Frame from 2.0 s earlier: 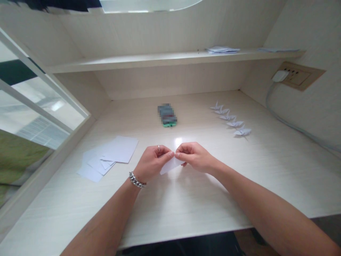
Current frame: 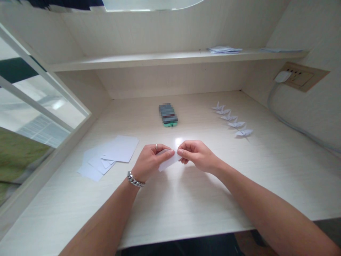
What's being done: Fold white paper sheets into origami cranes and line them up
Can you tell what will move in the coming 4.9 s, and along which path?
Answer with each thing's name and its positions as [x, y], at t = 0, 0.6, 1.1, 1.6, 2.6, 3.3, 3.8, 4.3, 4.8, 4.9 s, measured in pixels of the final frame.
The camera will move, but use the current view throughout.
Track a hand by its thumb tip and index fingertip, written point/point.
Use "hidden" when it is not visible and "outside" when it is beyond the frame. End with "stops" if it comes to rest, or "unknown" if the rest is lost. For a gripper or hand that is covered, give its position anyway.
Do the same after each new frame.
folded white origami paper: [170, 161] [170, 162] [167, 155] [173, 169] [175, 168] [171, 165] [177, 158] [177, 153] stops
left hand: [175, 152]/[174, 156] [175, 153]/[173, 157] [170, 148]/[167, 152] [176, 156]/[176, 160] [178, 158]/[176, 162] [173, 154]/[171, 157] [176, 155]/[175, 149] [175, 154]/[174, 152] [172, 152]/[171, 149] [172, 152]/[171, 149]
right hand: [177, 152]/[179, 156] [182, 157]/[183, 159] [182, 147]/[184, 152] [178, 151]/[180, 155] [183, 158]/[181, 162] [180, 153]/[180, 150] [183, 151]/[182, 150] [180, 148]/[182, 148] [179, 153]/[178, 149] [179, 151]/[178, 149]

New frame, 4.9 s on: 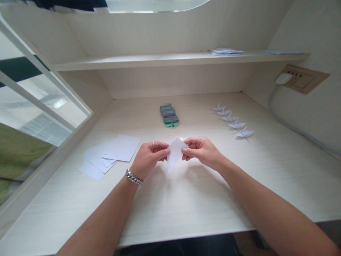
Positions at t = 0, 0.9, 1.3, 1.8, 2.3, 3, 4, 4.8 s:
folded white origami paper: [175, 152] [174, 161] [173, 158] [172, 159] [171, 159] stops
right hand: [180, 151]/[179, 149] [178, 153]/[175, 152] [177, 154]/[176, 152] [176, 155]/[174, 153] stops

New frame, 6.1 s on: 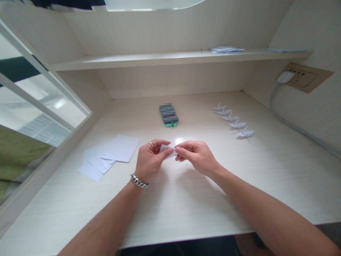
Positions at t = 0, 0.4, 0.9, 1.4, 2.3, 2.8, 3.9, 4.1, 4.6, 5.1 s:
folded white origami paper: [169, 151] [170, 152] [170, 154] [167, 155] [171, 152] [170, 154] [169, 156] [170, 157] [171, 160] [165, 154]
left hand: [175, 150]/[170, 145] [175, 149]/[171, 144] [175, 149]/[173, 148] [168, 140]/[173, 152] [173, 147]/[170, 148] [174, 146]/[170, 149] [175, 149]/[172, 147] [175, 148]/[173, 147] [174, 147]/[171, 146] [167, 144]/[159, 139]
right hand: [176, 151]/[173, 151] [175, 152]/[173, 152] [174, 152]/[173, 154] [174, 153]/[173, 155] [174, 157]/[171, 151] [175, 151]/[172, 151] [175, 153]/[177, 158] stops

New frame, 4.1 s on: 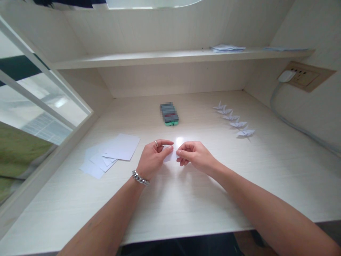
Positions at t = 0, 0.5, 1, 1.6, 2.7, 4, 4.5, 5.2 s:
left hand: [176, 147]/[174, 146] [175, 146]/[172, 144] [168, 143]/[160, 138] [170, 143]/[162, 140] [173, 146]/[165, 142] [172, 145]/[164, 140] [179, 151]/[168, 145] [173, 145]/[162, 140]

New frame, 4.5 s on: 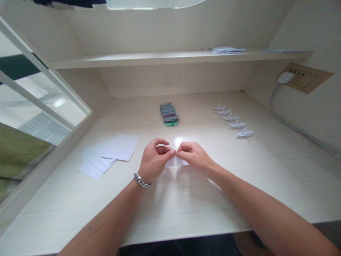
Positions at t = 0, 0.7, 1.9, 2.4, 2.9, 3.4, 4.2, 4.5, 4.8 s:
folded white origami paper: [175, 160] [172, 154] [185, 154] [186, 149] [184, 153] [176, 145] [177, 148] [177, 145] [176, 145]
left hand: [178, 151]/[168, 145] [173, 146]/[162, 141] [178, 154]/[179, 158] [178, 153]/[178, 156] [181, 154]/[180, 155] [180, 150]/[176, 151] [180, 152]/[176, 157] [180, 151]/[177, 151] [177, 147]/[172, 148]
right hand: [177, 154]/[181, 159] [180, 151]/[179, 155] [182, 141]/[185, 146] [186, 137]/[189, 143] [183, 139]/[183, 145] [179, 149]/[176, 150] [178, 149]/[177, 155] [178, 148]/[176, 152] [178, 148]/[176, 149]

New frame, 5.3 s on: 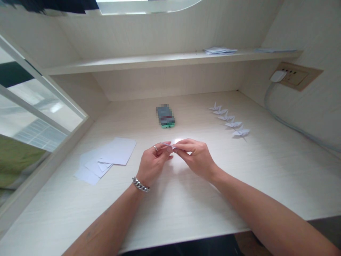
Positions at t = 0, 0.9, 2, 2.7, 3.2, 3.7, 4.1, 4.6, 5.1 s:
folded white origami paper: [172, 147] [168, 146] [175, 147] [178, 147] [178, 155] [179, 156] [180, 154] [180, 158] [180, 159]
left hand: [173, 148]/[173, 147] [170, 145]/[169, 137] [177, 152]/[173, 138] [167, 146]/[171, 138] [172, 153]/[172, 147] [173, 154]/[173, 150] [175, 155]/[173, 149] [175, 156]/[172, 152] [175, 156]/[173, 154]
right hand: [175, 149]/[170, 149] [172, 151]/[169, 150] [179, 148]/[178, 149] [183, 145]/[177, 144] [181, 152]/[175, 147] [176, 154]/[176, 146] [181, 151]/[177, 149] [178, 155]/[177, 153] [177, 155]/[177, 154]

